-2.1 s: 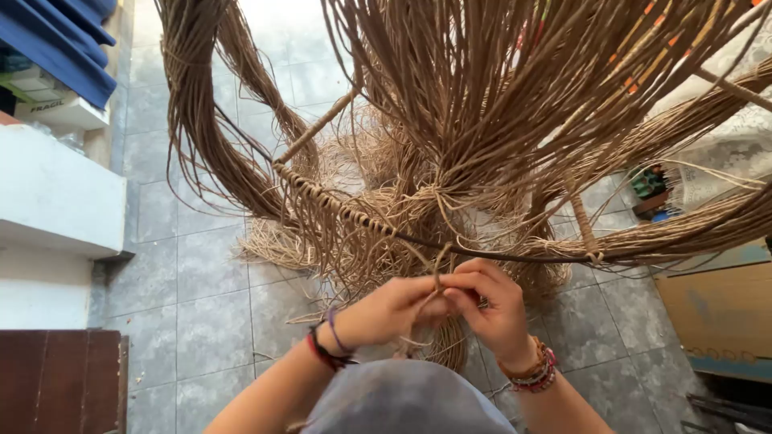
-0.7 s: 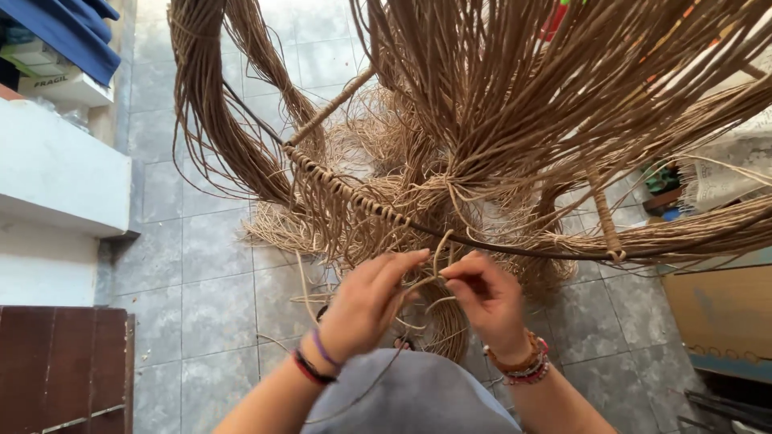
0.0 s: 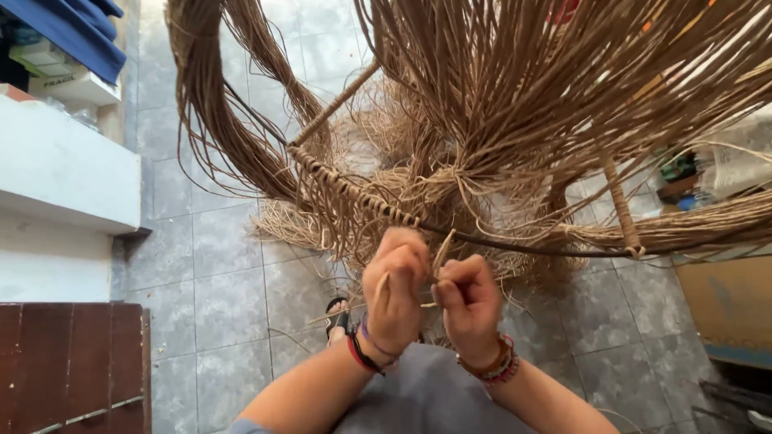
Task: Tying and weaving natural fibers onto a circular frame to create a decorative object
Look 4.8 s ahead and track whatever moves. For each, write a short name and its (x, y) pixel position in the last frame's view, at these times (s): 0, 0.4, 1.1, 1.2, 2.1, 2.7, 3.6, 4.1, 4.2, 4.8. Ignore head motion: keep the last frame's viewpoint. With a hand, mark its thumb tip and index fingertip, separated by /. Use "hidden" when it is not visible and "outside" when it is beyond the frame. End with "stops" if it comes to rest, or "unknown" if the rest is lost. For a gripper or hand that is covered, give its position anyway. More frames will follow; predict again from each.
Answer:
tan fiber strand: (437, 260) (437, 277) (446, 273) (446, 273) (431, 245) (416, 235) hidden hidden hidden hidden
circular metal frame with tied fibers: (456, 235) (456, 235) (456, 235) (456, 235) (432, 233) (439, 228) hidden hidden hidden hidden
left hand: (409, 255)/(423, 291) (378, 198)/(400, 257) (369, 151)/(390, 209) (372, 163)/(393, 223) (411, 258)/(416, 286) (391, 293)/(422, 249) outside outside outside outside
right hand: (447, 285)/(451, 288) (448, 280)/(442, 280) (455, 277)/(444, 280) (455, 276)/(443, 278) (438, 235)/(446, 246) (431, 234)/(469, 259) outside outside outside outside

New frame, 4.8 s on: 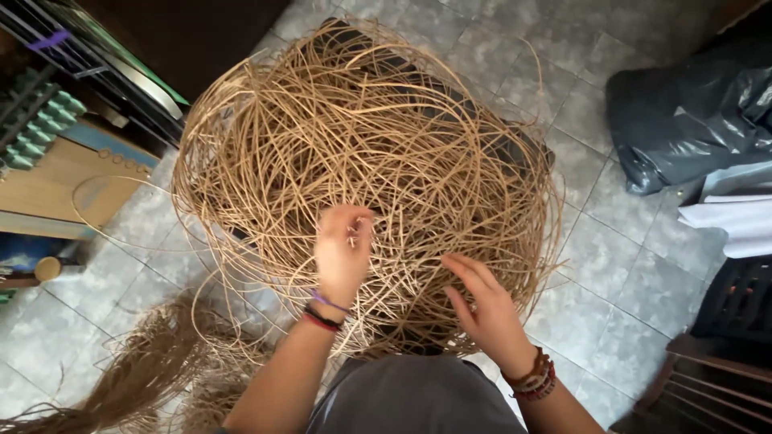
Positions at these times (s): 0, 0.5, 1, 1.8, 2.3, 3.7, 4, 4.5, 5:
tan fiber strand: hidden hidden (482, 198) (454, 256) (514, 316) (492, 258) (480, 210) (500, 245) (534, 217)
left hand: (365, 220)/(371, 217) (435, 264)/(442, 258) (441, 276)/(448, 272) (455, 278)/(470, 286) (537, 348)/(523, 290) (503, 299)/(490, 261) (475, 217)/(504, 231) (476, 224)/(513, 215) (545, 274)/(556, 295)
right hand: (448, 289)/(440, 255) (448, 235)/(459, 204) (473, 219)/(477, 204) (515, 366)/(506, 343) (512, 339)/(513, 354) (497, 255)/(486, 272) (504, 296)/(483, 285) (513, 271)/(508, 281) (535, 254)/(513, 223)

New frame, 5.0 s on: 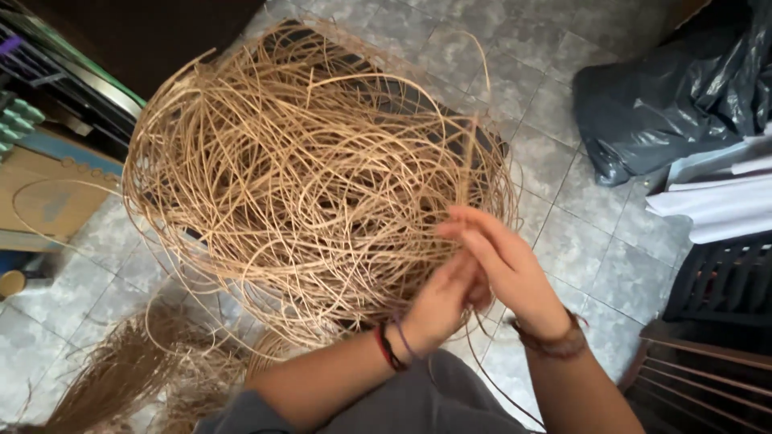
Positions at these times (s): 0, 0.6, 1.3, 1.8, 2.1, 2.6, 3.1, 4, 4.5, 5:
tan fiber strand: (462, 199) (473, 340) outside outside outside outside outside outside outside outside
left hand: (477, 254)/(488, 275) (450, 318)/(491, 312) outside outside outside outside outside outside outside outside
right hand: (461, 234)/(442, 206) (479, 330)/(462, 313) (445, 397)/(431, 390) outside outside outside outside outside outside outside

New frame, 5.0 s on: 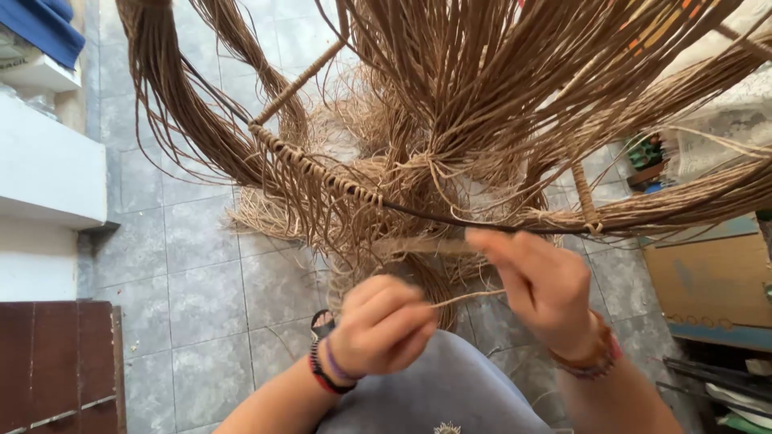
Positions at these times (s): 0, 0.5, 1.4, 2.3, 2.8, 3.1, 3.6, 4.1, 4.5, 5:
tan fiber strand: (446, 247) (438, 217) (478, 227) (457, 247) (462, 250) (454, 242) (452, 260) (455, 243) (454, 252) (442, 257)
left hand: (432, 324)/(431, 315) (453, 228)/(444, 204) (484, 231)/(476, 217) (471, 279)/(462, 261) (460, 281)/(465, 279) (471, 266)/(474, 236) (419, 278)/(422, 266) (461, 264)/(459, 259) (452, 277)/(450, 279) (393, 296)/(381, 298)
right hand: (494, 253)/(473, 239) (470, 226)/(458, 212) (492, 261)/(487, 253) (462, 260)/(464, 255) (473, 260)/(470, 257) (469, 254)/(463, 254) (468, 264)/(459, 261) (473, 261)/(462, 262) (470, 261)/(461, 258) (460, 256)/(453, 253)

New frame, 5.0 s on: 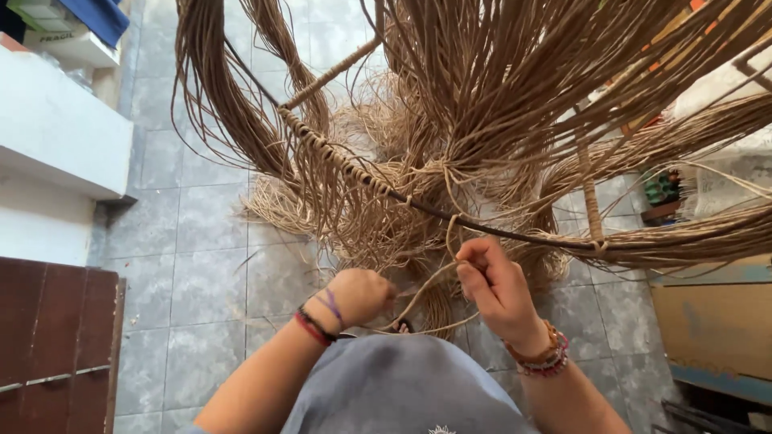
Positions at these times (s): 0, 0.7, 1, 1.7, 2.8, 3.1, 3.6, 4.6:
tan fiber strand: (446, 266) (434, 244) (439, 247) (425, 257) (418, 223) (402, 219) hidden hidden
left hand: (394, 302)/(382, 302) (409, 174)/(401, 212) (389, 145)/(399, 183) (403, 277)/(415, 300) (402, 269)/(429, 247) (394, 274)/(416, 226) (396, 294)/(411, 293) outside
right hand: (464, 266)/(457, 262) (446, 259)/(440, 252) (448, 262)/(439, 258) (415, 291)/(417, 293) (424, 219)/(432, 217) (402, 212)/(421, 222) (423, 289)/(430, 245) outside

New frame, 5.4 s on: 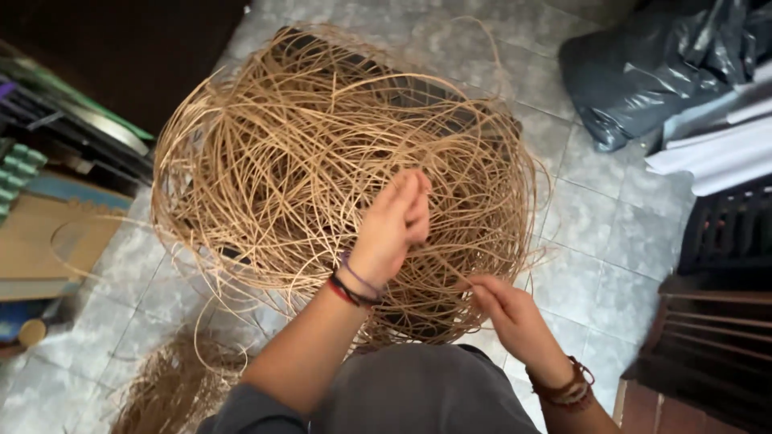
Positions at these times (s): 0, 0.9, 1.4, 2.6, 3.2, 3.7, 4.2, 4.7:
tan fiber strand: (442, 260) (464, 234) (474, 228) (479, 261) (504, 327) (573, 389) outside outside
left hand: (409, 175)/(425, 184) (477, 244)/(487, 256) (484, 223)/(511, 230) (443, 219)/(473, 228) (479, 318)/(522, 309) (598, 429)/(610, 389) outside outside
right hand: (470, 291)/(458, 280) (465, 275)/(456, 243) (471, 257)/(471, 217) (512, 294)/(488, 304) (519, 337)/(501, 344) (573, 383)/(572, 378) (557, 431)/(553, 423) outside

